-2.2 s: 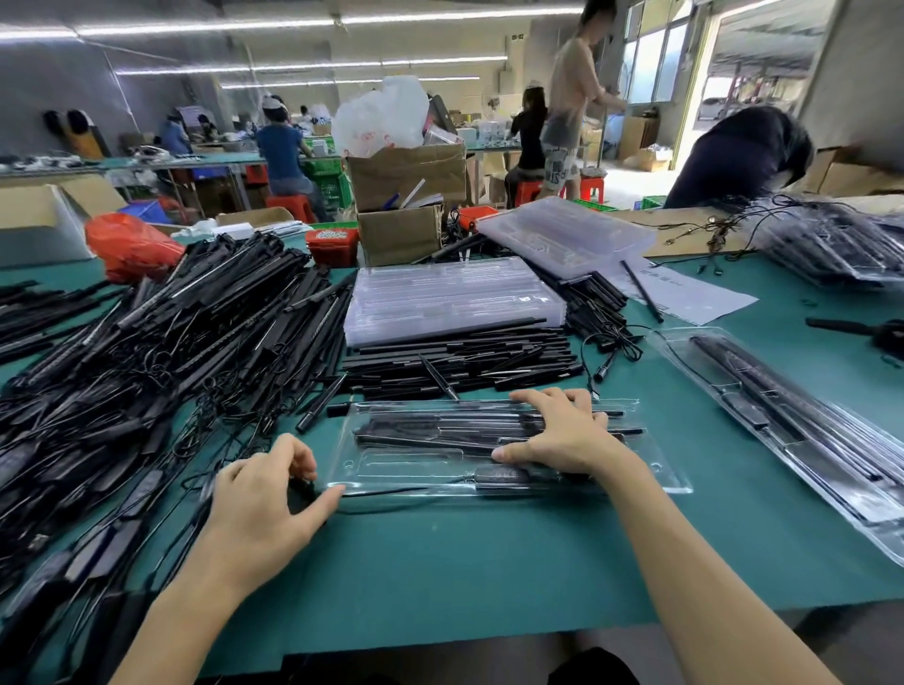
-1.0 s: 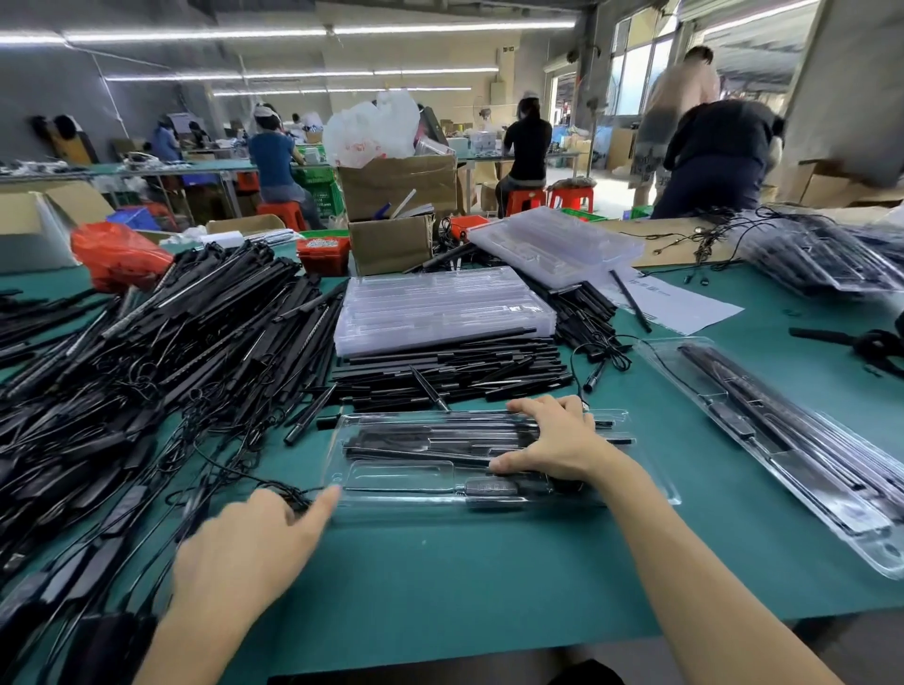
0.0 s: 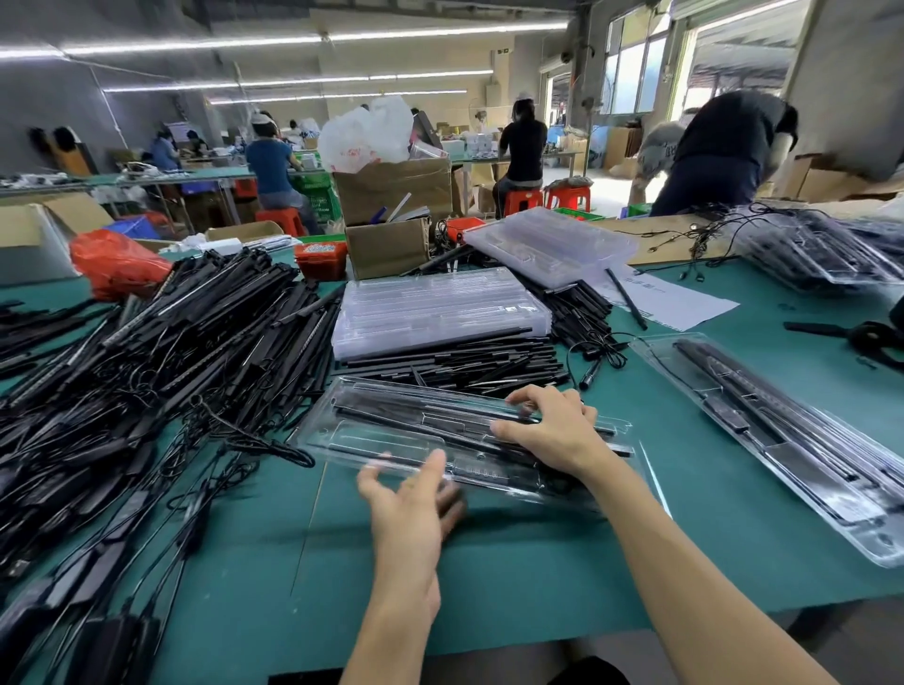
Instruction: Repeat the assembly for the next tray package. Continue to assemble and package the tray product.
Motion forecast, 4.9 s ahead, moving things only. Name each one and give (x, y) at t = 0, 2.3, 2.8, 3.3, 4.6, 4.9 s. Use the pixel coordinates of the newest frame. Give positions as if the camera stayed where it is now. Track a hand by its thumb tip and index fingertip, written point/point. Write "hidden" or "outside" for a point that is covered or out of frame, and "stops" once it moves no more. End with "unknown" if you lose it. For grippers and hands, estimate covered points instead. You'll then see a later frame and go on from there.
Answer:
filled clear tray package with cable: (473, 445) hidden hidden (725, 382) stops

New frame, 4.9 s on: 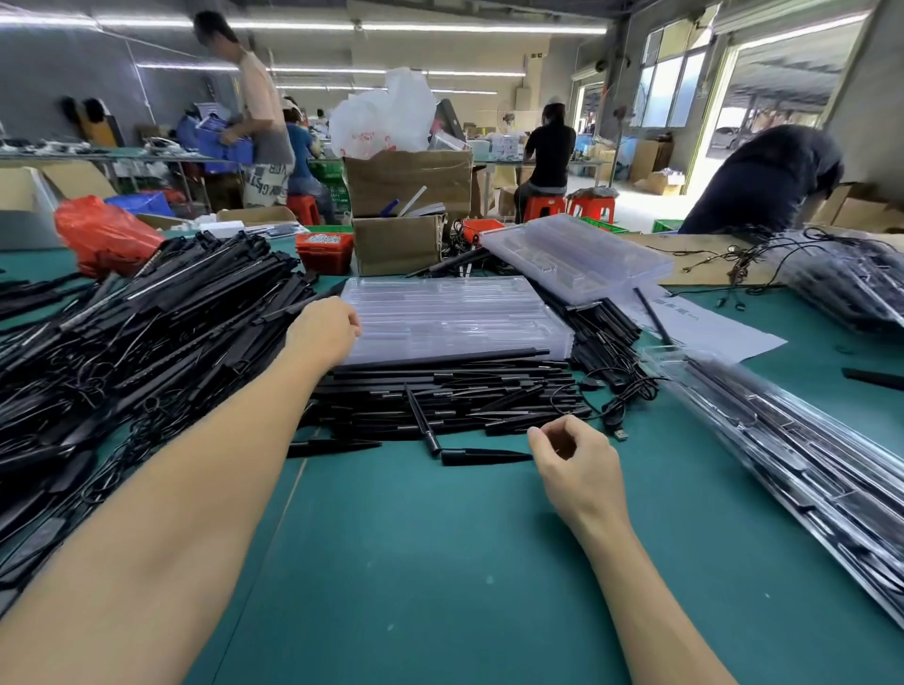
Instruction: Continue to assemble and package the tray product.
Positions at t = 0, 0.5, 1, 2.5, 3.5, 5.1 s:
clear plastic clamshell tray: (455, 308) (454, 308) (455, 307) (449, 313) (475, 193) (491, 592)
left hand: (348, 329)/(354, 338) (346, 334)/(347, 339) (374, 329)/(377, 343) (361, 307)/(387, 314) (387, 320)/(445, 293) (397, 479)/(401, 462)
right hand: (533, 428)/(538, 448) (525, 430)/(534, 449) (525, 431)/(532, 449) (509, 429)/(524, 450) (519, 423)/(528, 452) (576, 445)/(538, 419)

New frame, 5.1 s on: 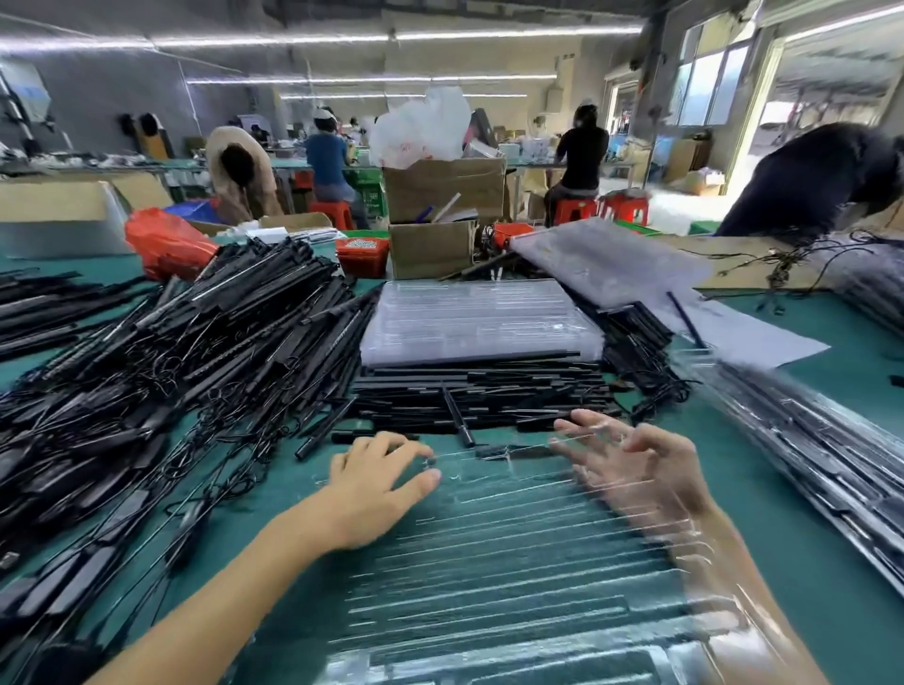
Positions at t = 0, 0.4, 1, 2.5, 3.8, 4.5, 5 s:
clear plastic clamshell tray: (523, 579) (498, 574) (500, 563) (474, 564) (468, 568) (473, 570) (479, 571)
long black tube: hidden hidden hidden (430, 328) (505, 561) (477, 555) (480, 564)
left hand: (436, 469)/(438, 454) (433, 475)/(438, 450) (454, 495)/(445, 435) (358, 342)/(356, 328) (408, 559)/(392, 532) (392, 559)/(375, 549) (393, 565)/(416, 518)
right hand: (607, 443)/(570, 417) (582, 470)/(584, 453) (587, 454)/(592, 440) (581, 483)/(571, 444) (576, 482)/(567, 447) (572, 478)/(569, 447) (604, 475)/(583, 436)

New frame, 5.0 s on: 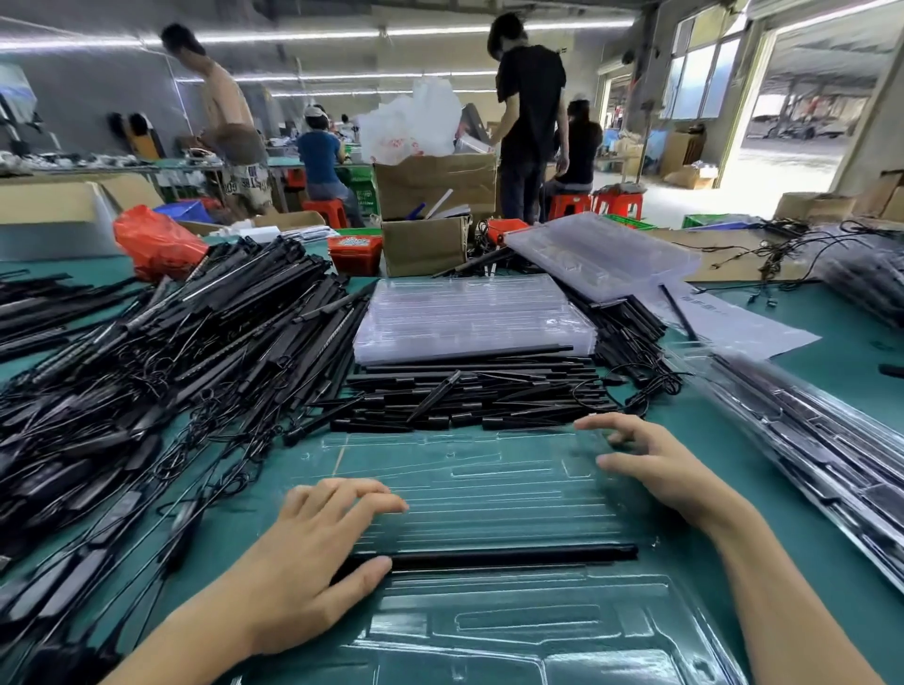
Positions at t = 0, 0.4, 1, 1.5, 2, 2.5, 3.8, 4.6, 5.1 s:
short black tapered spike: (434, 397) (434, 397) (434, 397) (442, 393) (500, 453) (544, 614) stops
left hand: (386, 560)/(409, 513) (391, 536)/(406, 487) (416, 455)/(405, 440) (420, 393)/(419, 385) (460, 461)/(467, 457) (513, 637)/(506, 601) (304, 393)/(286, 390) (342, 368)/(320, 378) (332, 382)/(324, 382)
right hand: (597, 467)/(575, 430) (606, 463)/(581, 428) (603, 416)/(582, 422) (639, 408)/(636, 373) (629, 433)/(622, 394) (657, 407)/(625, 397) (621, 422)/(611, 411) stops

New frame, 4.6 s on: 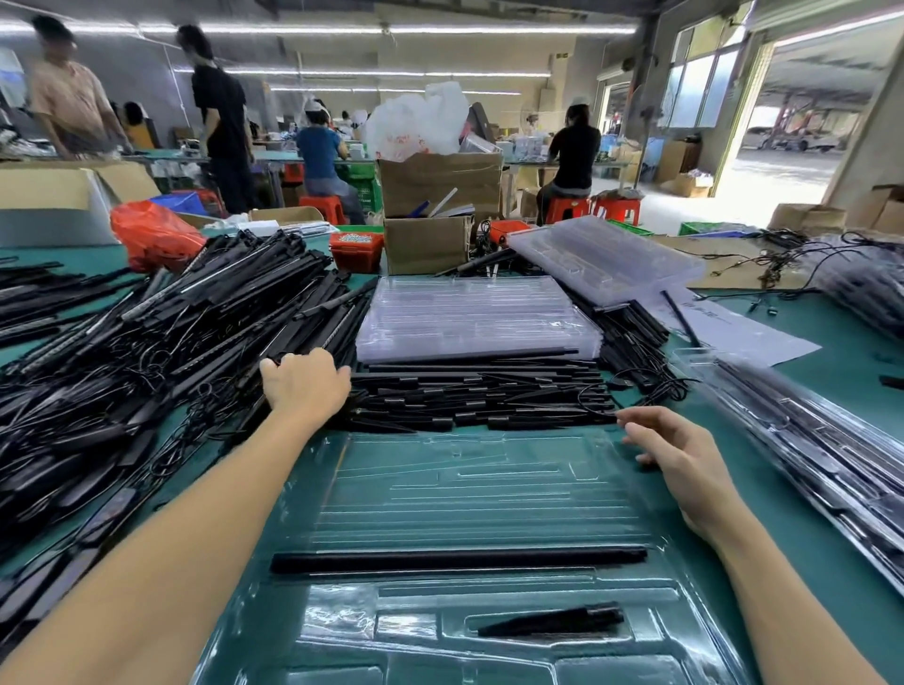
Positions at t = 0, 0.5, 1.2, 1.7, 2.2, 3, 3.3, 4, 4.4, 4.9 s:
black multi-arm lamp with cord: (328, 339) (332, 344) (311, 275) (242, 171) (185, 107) (547, 273) (566, 341) (588, 375) (567, 370) (576, 384)
left hand: (345, 366)/(321, 376) (333, 380)/(325, 380) (300, 306)/(299, 343) (263, 251)/(277, 268) (195, 161)/(267, 204) (462, 416)/(439, 414) (343, 478)/(328, 434) (199, 471)/(218, 404) (264, 540)/(222, 565) (220, 606)/(173, 595)
right hand: (627, 429)/(616, 420) (628, 428)/(617, 419) (624, 430)/(614, 421) (629, 428)/(618, 419) (631, 427)/(622, 418) (476, 305)/(476, 316) (513, 345)/(509, 346) (546, 369)/(547, 371) (528, 362)/(526, 366) (536, 374)/(536, 378)

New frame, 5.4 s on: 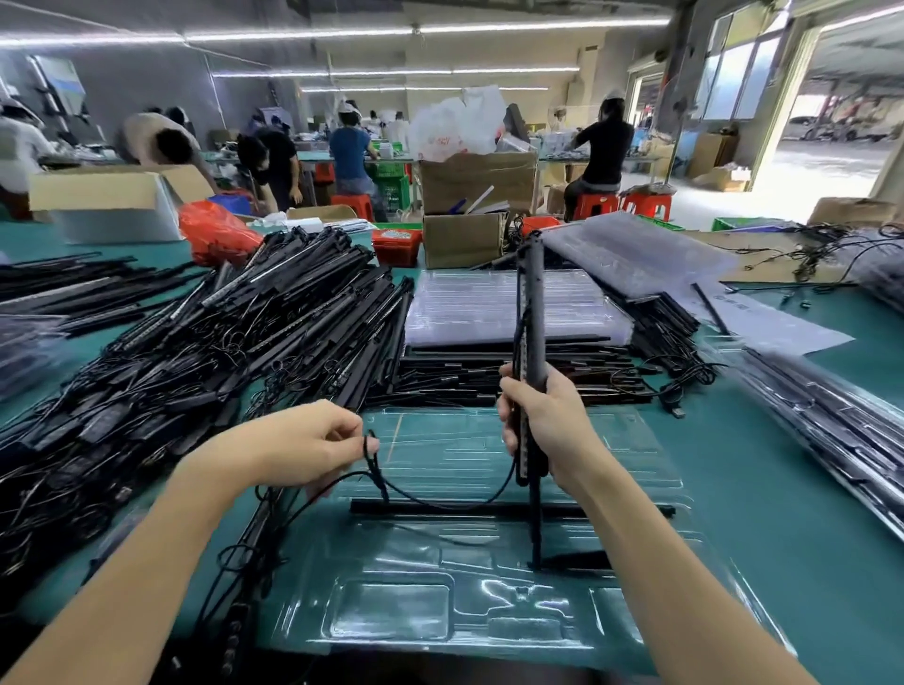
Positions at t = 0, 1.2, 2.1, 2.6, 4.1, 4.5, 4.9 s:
black multi-arm lamp with cord: (533, 374) (390, 439) (385, 421) (399, 395) (506, 363) (437, 327) (411, 316)
left hand: (383, 440)/(341, 466) (310, 501)/(258, 529) (290, 577)/(266, 598) (358, 561)/(346, 602) (435, 193)/(396, 214) (324, 188)/(321, 196) (279, 222)/(271, 223)
right hand: (502, 381)/(501, 379) (363, 484)/(382, 458) (335, 470)/(368, 447) (365, 401)/(374, 423) (487, 349)/(456, 386) (533, 446)/(461, 429) (587, 371)/(593, 438)

